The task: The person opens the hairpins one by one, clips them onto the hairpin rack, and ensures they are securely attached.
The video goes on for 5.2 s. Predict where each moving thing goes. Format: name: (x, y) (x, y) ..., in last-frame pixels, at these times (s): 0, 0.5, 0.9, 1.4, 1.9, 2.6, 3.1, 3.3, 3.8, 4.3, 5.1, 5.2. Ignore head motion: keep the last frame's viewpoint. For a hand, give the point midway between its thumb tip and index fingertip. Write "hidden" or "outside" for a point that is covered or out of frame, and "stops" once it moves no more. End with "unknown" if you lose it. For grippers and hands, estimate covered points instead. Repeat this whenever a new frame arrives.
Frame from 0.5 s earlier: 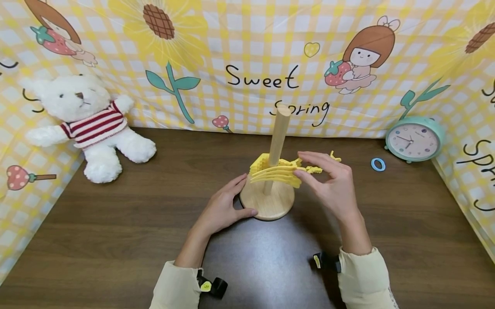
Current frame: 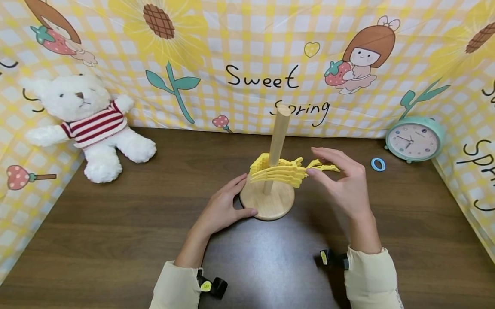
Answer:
yellow hairpin: (319, 167) (319, 167) (319, 167) (319, 167) (320, 173) (320, 171) (318, 157) (318, 154) (318, 149) (309, 149) (281, 158) (280, 158)
right hand: (301, 161) (319, 157) (324, 159) (325, 165) (324, 175) (323, 172) (325, 161) (327, 158) (329, 154) (322, 157) (294, 165) (294, 165)

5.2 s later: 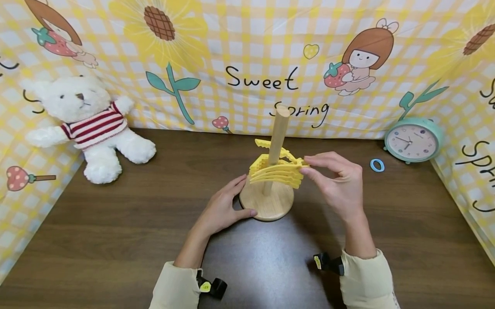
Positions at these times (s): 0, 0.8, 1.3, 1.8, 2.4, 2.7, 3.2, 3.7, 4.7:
right hand: (294, 166) (288, 164) (288, 162) (288, 160) (313, 152) (325, 153) (329, 152) (321, 155) (320, 155)

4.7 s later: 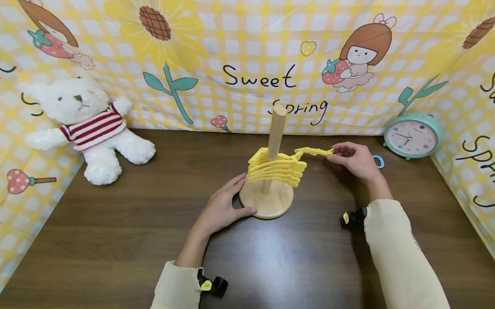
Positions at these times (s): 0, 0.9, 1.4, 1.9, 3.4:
yellow hairpin: (314, 152) (310, 148) (313, 138) (311, 140) (273, 151)
right hand: (319, 152) (320, 148) (327, 142) (324, 147) (286, 157)

